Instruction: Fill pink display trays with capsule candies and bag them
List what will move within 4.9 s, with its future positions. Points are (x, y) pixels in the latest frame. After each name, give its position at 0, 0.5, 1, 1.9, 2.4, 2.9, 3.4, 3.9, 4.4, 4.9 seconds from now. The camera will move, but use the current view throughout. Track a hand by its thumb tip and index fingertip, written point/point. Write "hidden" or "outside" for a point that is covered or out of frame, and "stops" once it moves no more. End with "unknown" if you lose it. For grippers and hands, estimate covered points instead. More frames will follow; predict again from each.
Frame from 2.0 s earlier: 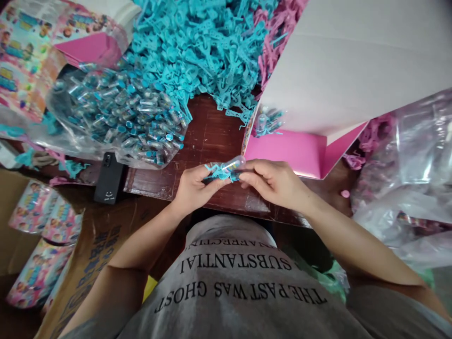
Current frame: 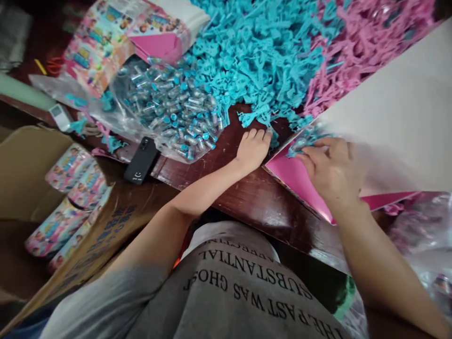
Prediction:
blue toy with clear capsules: (299, 151) (320, 179) (320, 179) (320, 179) (320, 179) (320, 179) (320, 179) (320, 179) hidden hidden
blue plastic toy holder: (273, 138) (269, 196) (220, 184) (205, 176) (220, 176) (240, 181) (286, 198) (319, 193) (316, 176) hidden
clear candy capsule with blue cap: hidden hidden (228, 157) (212, 166) (224, 162) (253, 170) (303, 195) (334, 200) (316, 178) hidden
clear candy capsule with blue cap: hidden hidden hidden hidden (241, 167) (258, 188) (307, 209) (336, 203) hidden hidden
blue plastic toy holder: hidden hidden hidden hidden hidden hidden hidden hidden (266, 119) (226, 170)
left hand: (260, 141)/(268, 133) (266, 201)/(276, 189) (221, 186)/(220, 188) (206, 174)/(204, 185) (226, 179)/(222, 177) (248, 187)/(245, 185) (286, 207)/(285, 178) (290, 194)/(292, 164) (263, 133)/(266, 112) (226, 171)/(229, 171)
right hand: (297, 155)/(298, 151) (222, 150)/(223, 142) (226, 163)/(217, 150) (214, 147)/(216, 151) (238, 170)/(235, 158) (257, 190)/(251, 184) (304, 221)/(298, 189) (326, 199)/(319, 190) (322, 183)/(317, 185) (245, 151)/(240, 136)

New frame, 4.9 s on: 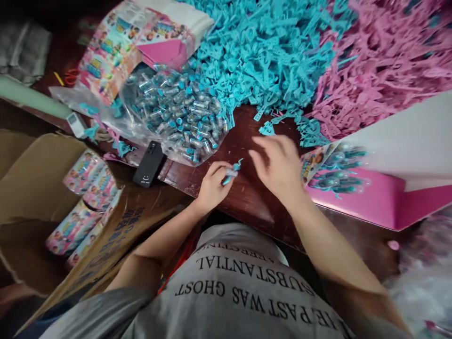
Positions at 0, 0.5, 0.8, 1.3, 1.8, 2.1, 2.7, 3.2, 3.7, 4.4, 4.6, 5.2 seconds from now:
blue plastic toy holder: (232, 171) (212, 176) (214, 179) (205, 175) (214, 179) (237, 182) (289, 209) (354, 202) (329, 187) hidden hidden hidden
clear candy capsule with blue cap: hidden (227, 164) (223, 179) (216, 170) (217, 167) (249, 173) (304, 204) (380, 214) (328, 188) hidden hidden hidden
clear candy capsule with blue cap: hidden hidden hidden hidden (235, 171) (253, 188) (307, 223) (384, 220) hidden hidden hidden hidden
blue plastic toy holder: (268, 129) (268, 129) (268, 129) (268, 129) (268, 129) (268, 129) (268, 129) (268, 129) (268, 129) (268, 129) (268, 129) (255, 137)
left hand: (233, 173)/(236, 173) (206, 182)/(206, 182) (214, 184)/(216, 186) (206, 179)/(208, 183) (222, 183)/(219, 183) (247, 191)/(242, 189) (298, 227)/(287, 219) (304, 209)/(299, 168) (300, 191)/(307, 163) (347, 180)/(365, 146) (350, 181)/(356, 140) (269, 157)/(270, 148)
right hand: (252, 153)/(247, 138) (227, 164)/(224, 158) (224, 182)/(219, 175) (215, 151)/(220, 166) (232, 172)/(228, 161) (252, 191)/(247, 188) (312, 241)/(310, 212) (362, 217)/(353, 200) (333, 193)/(332, 189) (359, 178)/(377, 143) (370, 169)/(396, 137) (261, 146)/(268, 118)

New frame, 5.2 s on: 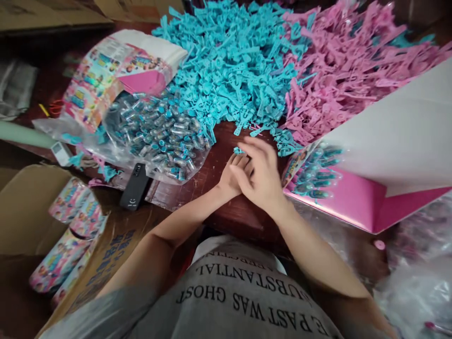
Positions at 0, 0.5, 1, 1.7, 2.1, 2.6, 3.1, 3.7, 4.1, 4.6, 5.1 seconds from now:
blue plastic toy holder: (238, 151) (217, 166) (219, 182) (194, 182) (219, 190) (286, 208) (403, 171) (345, 163) (354, 158) hidden hidden
clear candy capsule with blue cap: hidden (217, 140) (226, 182) (196, 170) (230, 180) (308, 207) (447, 179) (360, 155) (364, 146) hidden hidden
clear candy capsule with blue cap: hidden hidden hidden (215, 161) (234, 196) (319, 221) outside hidden hidden hidden hidden
blue plastic toy holder: hidden hidden hidden hidden hidden hidden hidden hidden hidden (279, 121) (236, 156)
left hand: (253, 169)/(253, 160) (212, 173)/(217, 169) (217, 184)/(222, 184) (201, 185)/(198, 189) (228, 200)/(225, 198) (291, 215)/(295, 189) (382, 187)/(370, 158) (366, 169)/(352, 161) (350, 163)/(344, 160) (292, 124)/(284, 117) (231, 157)/(238, 151)
right hand: (236, 165)/(238, 140) (213, 147)/(207, 139) (223, 184)/(220, 182) (214, 166)/(212, 161) (235, 201)/(228, 193) (316, 230)/(307, 219) (407, 184)/(400, 172) (363, 163)/(362, 164) (366, 157)/(369, 155) (377, 176)/(385, 153) (205, 143)/(203, 136)

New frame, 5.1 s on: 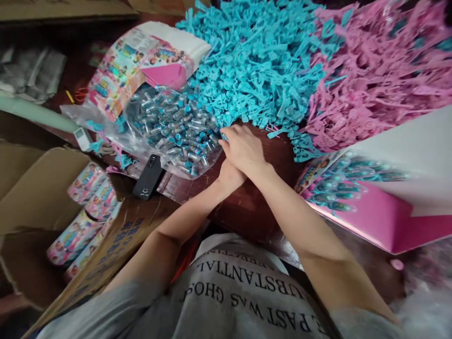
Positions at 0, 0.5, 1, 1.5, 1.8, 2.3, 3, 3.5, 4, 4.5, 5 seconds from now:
blue plastic toy holder: (252, 156) (209, 184) (208, 189) (190, 188) (192, 189) (236, 204) (411, 195) (367, 178) (371, 178) hidden hidden
clear candy capsule with blue cap: (224, 137) (219, 179) (216, 189) (193, 177) (194, 176) (251, 200) outside (389, 177) (378, 177) hidden hidden
clear candy capsule with blue cap: hidden hidden hidden hidden (213, 179) (253, 207) outside hidden hidden hidden hidden
blue plastic toy holder: hidden hidden hidden hidden hidden hidden hidden (283, 125) (286, 137) (251, 186) (198, 200)
left hand: (245, 157)/(252, 151) (206, 184)/(208, 189) (204, 192)/(207, 192) (188, 187)/(186, 198) (199, 192)/(198, 191) (242, 212)/(239, 208) (366, 179)/(357, 162) (285, 131)/(279, 120) (272, 146)/(274, 142) (250, 199)/(252, 187) (198, 197)/(200, 204)
right hand: (221, 141)/(219, 134) (221, 181)/(218, 178) (212, 187)/(217, 192) (201, 163)/(209, 167) (212, 181)/(210, 177) (246, 208)/(249, 211) (430, 201)/(429, 192) (383, 184)/(392, 181) (383, 186)/(382, 181) (407, 192)/(412, 171) (203, 153)/(203, 144)

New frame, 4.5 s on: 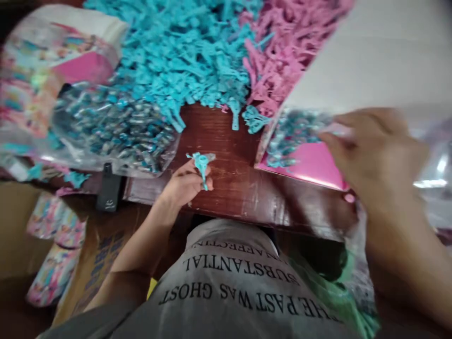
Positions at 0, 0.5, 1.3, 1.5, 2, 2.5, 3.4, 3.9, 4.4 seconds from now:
blue plastic toy holder: (202, 167) (160, 196) (158, 184) (162, 185) (166, 196) (146, 186) (200, 186) (257, 185) (313, 148)
clear candy capsule with blue cap: hidden hidden (159, 181) (166, 181) (174, 194) (149, 178) (212, 179) (275, 184) (328, 145)
clear candy capsule with blue cap: hidden hidden hidden hidden hidden hidden (213, 190) (285, 191) (339, 152)
left hand: (204, 180)/(204, 168) (155, 193)/(165, 200) (155, 187)/(165, 187) (159, 190)/(167, 187) (161, 201)/(171, 198) (142, 188)/(147, 196) (206, 190)/(197, 191) (261, 186)/(263, 178) (330, 141)/(317, 134)
right hand: (324, 132)/(328, 112) (156, 148)/(155, 139) (161, 185)/(156, 188) (163, 185)/(162, 181) (171, 201)/(171, 197) (153, 155)/(163, 158) (223, 189)/(209, 186) (276, 199)/(265, 174) (326, 151)/(319, 149)

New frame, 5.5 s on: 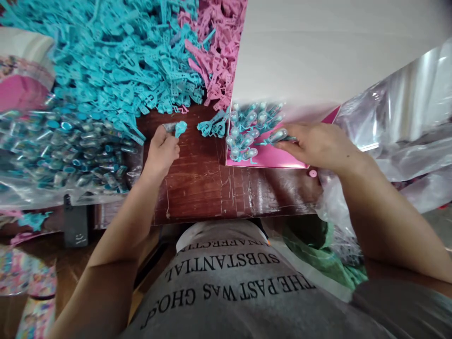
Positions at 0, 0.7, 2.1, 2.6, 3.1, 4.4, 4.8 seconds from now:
blue plastic toy holder: (179, 129) (163, 197) (14, 228) stops
blue plastic toy holder: (210, 126) (210, 126) (210, 126) (215, 133) (151, 188) (158, 208) (170, 199)
clear candy capsule with blue cap: hidden hidden (154, 176) (200, 196) (160, 185) (158, 207) (163, 201)
clear candy capsule with blue cap: hidden hidden hidden hidden hidden (146, 179) (171, 198)
left hand: (182, 133)/(170, 138) (156, 197)/(164, 195) (51, 174)/(28, 164) (200, 135)/(198, 119) (134, 193)/(149, 187) (144, 215)/(153, 206) (162, 208)/(168, 204)
right hand: (271, 144)/(274, 136) (225, 152)/(231, 132) (155, 180)/(146, 170) (199, 198)/(198, 188) (163, 189)/(156, 184) (144, 183)/(142, 178) (173, 202)/(168, 195)

